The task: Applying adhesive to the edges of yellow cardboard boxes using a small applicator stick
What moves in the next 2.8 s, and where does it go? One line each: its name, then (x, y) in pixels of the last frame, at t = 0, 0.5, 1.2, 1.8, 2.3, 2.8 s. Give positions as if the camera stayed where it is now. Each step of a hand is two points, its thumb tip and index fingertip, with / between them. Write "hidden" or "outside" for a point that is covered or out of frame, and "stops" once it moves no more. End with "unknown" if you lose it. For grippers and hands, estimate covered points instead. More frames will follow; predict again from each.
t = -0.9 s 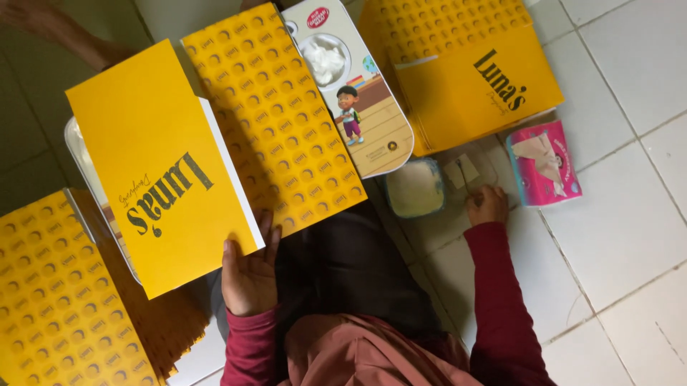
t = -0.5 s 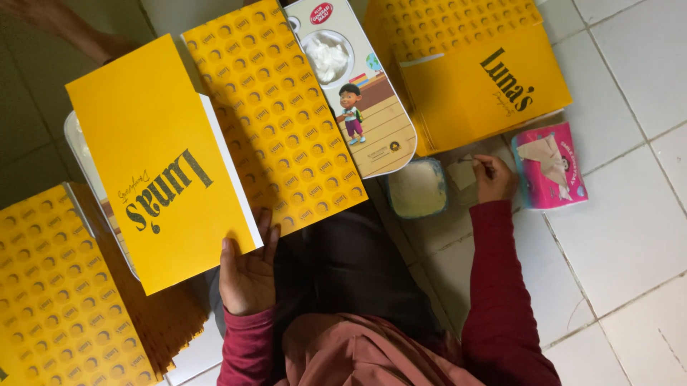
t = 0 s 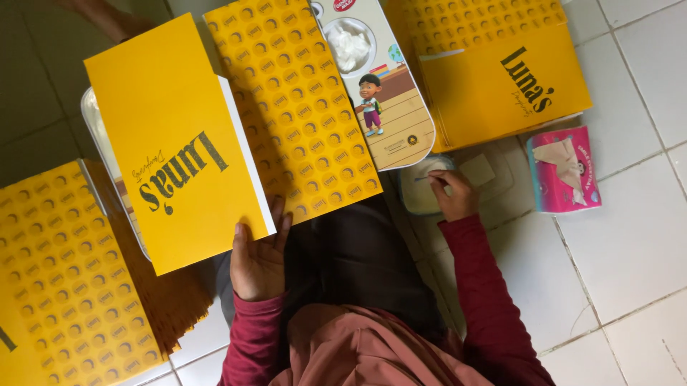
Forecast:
small applicator stick: (427, 177) (422, 176) (443, 176) (424, 176) (445, 176) (341, 212)
yellow Luna's cardboard box: (231, 134) (229, 134) (224, 135) (220, 135) (222, 134) (212, 138)
left hand: (236, 226)/(258, 201) (236, 227)/(256, 201) (242, 224)/(254, 211) (243, 224)/(251, 211) (254, 227)/(253, 212) (258, 226)/(265, 226)
right hand: (431, 177)/(430, 173) (427, 175)/(426, 173) (463, 171)/(464, 169) (431, 175)/(431, 171) (467, 174)/(468, 170) (374, 205)/(375, 198)

